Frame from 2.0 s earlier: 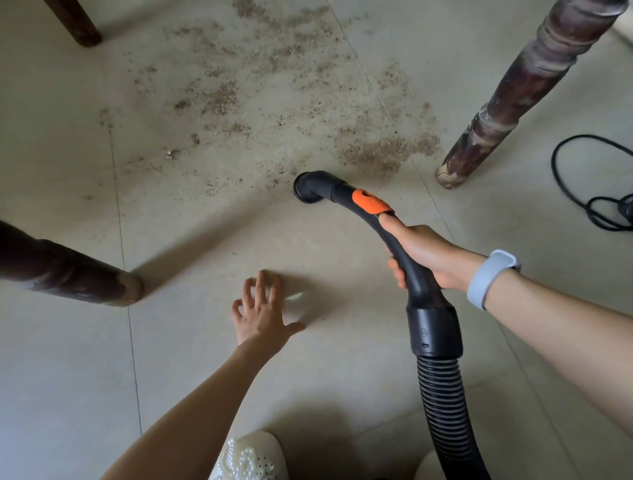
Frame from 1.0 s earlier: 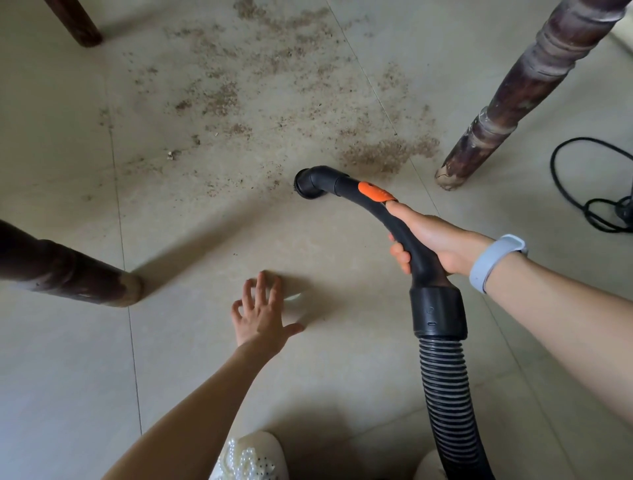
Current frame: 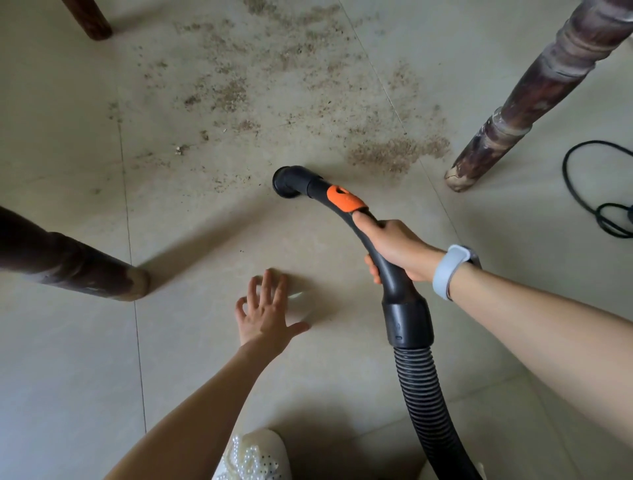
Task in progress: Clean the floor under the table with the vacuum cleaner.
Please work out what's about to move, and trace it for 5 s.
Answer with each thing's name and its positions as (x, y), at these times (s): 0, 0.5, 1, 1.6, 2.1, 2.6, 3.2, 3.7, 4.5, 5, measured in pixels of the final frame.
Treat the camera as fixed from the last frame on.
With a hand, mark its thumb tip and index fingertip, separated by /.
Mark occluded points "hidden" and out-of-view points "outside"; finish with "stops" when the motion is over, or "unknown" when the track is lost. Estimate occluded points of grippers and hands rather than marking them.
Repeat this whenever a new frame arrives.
black vacuum hose with orange-trimmed handle and nozzle: (393, 275) (399, 296) (393, 330) (361, 245) (352, 246) (368, 221) (388, 238) (357, 238) (343, 229) (332, 241)
left hand: (309, 318)/(282, 271) (300, 319)/(275, 277) (268, 319)/(235, 284) (271, 320)/(239, 281) (270, 324)/(241, 272) (251, 301)/(224, 259) (273, 309)/(242, 261) stops
right hand: (350, 214)/(363, 244) (352, 236)/(366, 265) (325, 277)/(340, 300) (315, 189)/(331, 215) (309, 192)/(325, 213) (317, 175)/(332, 185) (332, 197)/(347, 208) (297, 197)/(314, 205) (279, 193)/(296, 201) (263, 206)/(283, 207)

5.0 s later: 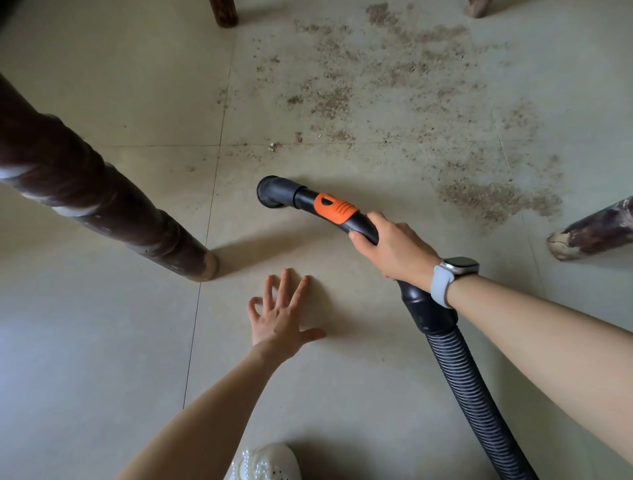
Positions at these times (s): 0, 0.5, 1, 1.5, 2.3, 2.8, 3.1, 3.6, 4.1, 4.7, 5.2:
black vacuum hose with orange-trimmed handle and nozzle: (415, 285) (408, 281) (376, 257) (366, 263) (444, 302) (576, 404) outside outside (580, 411) (589, 391) (595, 360)
left hand: (324, 330)/(305, 274) (323, 330)/(306, 274) (324, 329)/(306, 274) (323, 328)/(305, 273) (322, 325)/(305, 277) (387, 314)/(378, 271) (443, 347)/(443, 298) (432, 355)/(450, 310) (431, 333)/(438, 298) (394, 337)/(409, 286) (391, 338)/(406, 286)
right hand: (352, 230)/(370, 234) (348, 227)/(366, 231) (325, 198)/(343, 198) (294, 218)/(310, 219) (368, 234)/(389, 232) (496, 298)/(517, 300) (584, 328)/(602, 332) (603, 327)/(623, 340) (549, 306)/(568, 317) (578, 298)/(591, 316) (592, 273)/(589, 293)

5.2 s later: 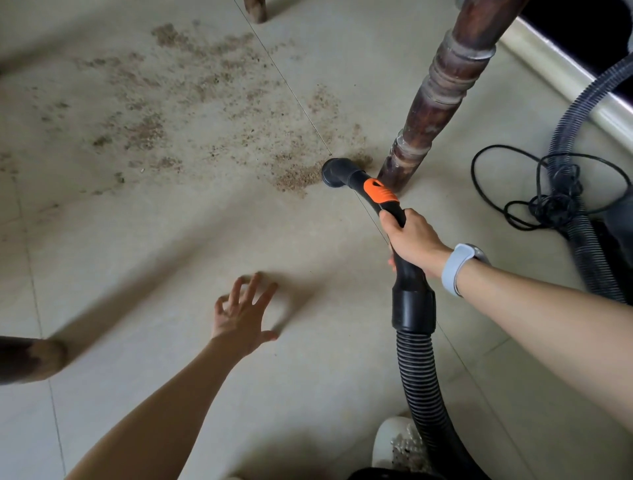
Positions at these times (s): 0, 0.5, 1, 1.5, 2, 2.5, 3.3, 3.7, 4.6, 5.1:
black vacuum hose with orange-trimmed handle and nozzle: (409, 275) (400, 266) (404, 264) (409, 266) (399, 264) (394, 256) (363, 230) (384, 258) (371, 231) (404, 295)
right hand: (383, 211)/(390, 226) (371, 206)/(376, 225) (375, 205)/(378, 225) (375, 208)/(380, 230) (364, 208)/(371, 227) (356, 199)/(363, 219) (332, 179)/(339, 198) (341, 206)/(352, 222) (331, 172)/(345, 183) (357, 230)/(377, 222)

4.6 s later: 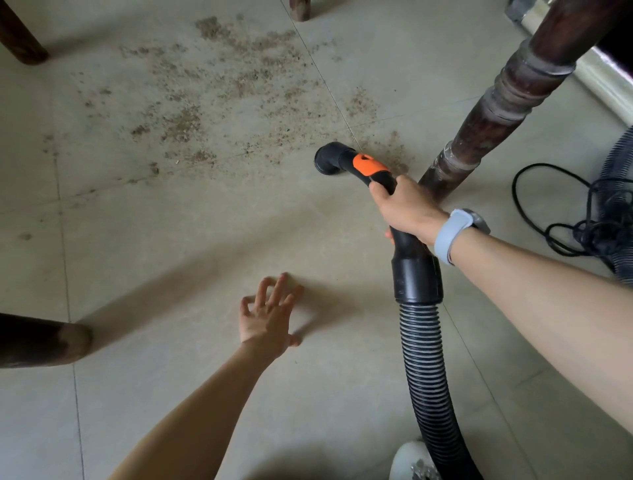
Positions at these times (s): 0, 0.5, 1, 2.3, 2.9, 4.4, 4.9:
black vacuum hose with orange-trimmed handle and nozzle: (408, 245) (440, 318) (441, 315) (425, 280) (412, 276) (405, 263) (393, 222)
left hand: (300, 337)/(300, 283) (301, 331)/(302, 280) (298, 327)/(301, 285) (304, 332)/(299, 288) (303, 331)/(300, 287) (308, 305)/(298, 275) (383, 254)/(365, 242)
right hand: (373, 181)/(386, 193) (395, 244)/(416, 237) (413, 240)/(434, 240) (411, 213)/(430, 212) (395, 205)/(413, 206) (394, 239)/(405, 252) (391, 191)/(388, 208)

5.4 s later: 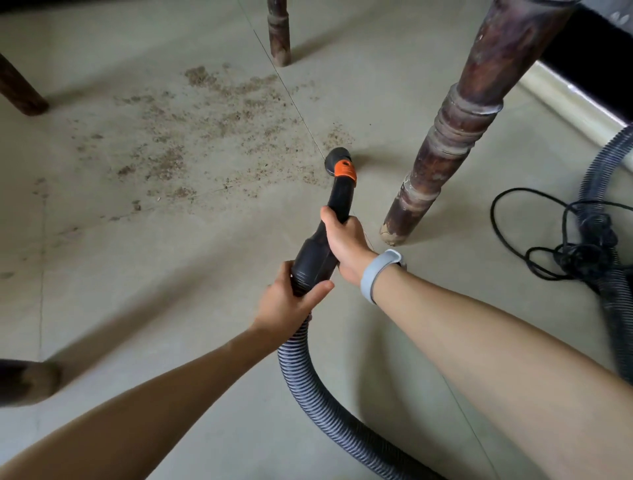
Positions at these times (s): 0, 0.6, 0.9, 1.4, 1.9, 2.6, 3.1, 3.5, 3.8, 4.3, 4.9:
black vacuum hose with orange-trimmed handle and nozzle: (322, 245) (319, 240) (329, 251) (330, 262) (298, 274) (287, 277) (298, 269) (309, 285) (300, 269) (321, 272) (325, 243)
left hand: (332, 279)/(306, 270) (318, 301)/(294, 304) (319, 311)/(296, 305) (315, 308)/(300, 302) (287, 303)/(277, 300) (285, 296)/(268, 298) (296, 281)/(280, 275) (304, 306)/(283, 293) (298, 284)/(280, 277) (318, 290)/(294, 277) (326, 259)/(301, 256)
right hand: (323, 208)/(325, 222) (316, 198)/(332, 208) (333, 214)/(336, 227) (332, 226)/(331, 241) (293, 232)/(300, 247) (313, 208)/(319, 219) (324, 204)/(321, 216) (334, 222)/(325, 234) (321, 206)/(313, 216) (342, 208)/(331, 227) (338, 186)/(328, 206)

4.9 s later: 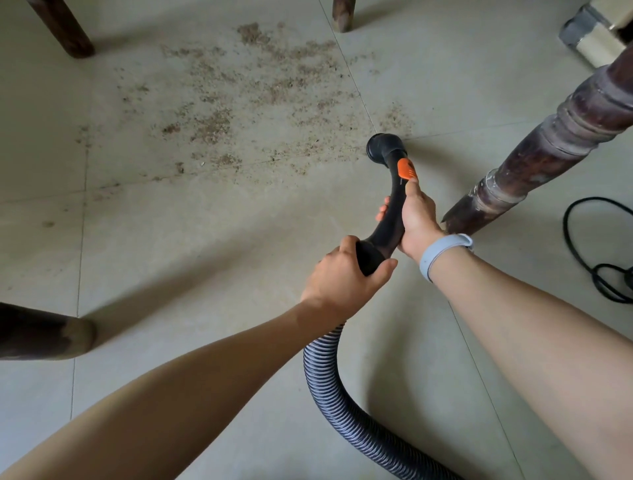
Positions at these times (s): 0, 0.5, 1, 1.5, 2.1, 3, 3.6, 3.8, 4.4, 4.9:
black vacuum hose with orange-trimmed handle and nozzle: (386, 236) (356, 266) (362, 235) (332, 266) (299, 303) (231, 301) (295, 281) (321, 268) (342, 243) (320, 247)
left hand: (391, 255)/(359, 247) (362, 287)/(332, 271) (367, 254)/(338, 247) (337, 294)/(309, 280) (302, 332)/(279, 318) (241, 325)/(222, 319) (293, 313)/(273, 299) (322, 296)/(299, 288) (346, 267)/(319, 263) (327, 274)/(300, 271)
right hand: (407, 175)/(390, 195) (375, 194)/(362, 214) (374, 169)/(365, 191) (345, 195)/(334, 216) (312, 224)/(303, 237) (222, 216)/(224, 228) (311, 209)/(302, 221) (340, 195)/(329, 214) (350, 169)/(340, 200) (325, 178)/(317, 204)

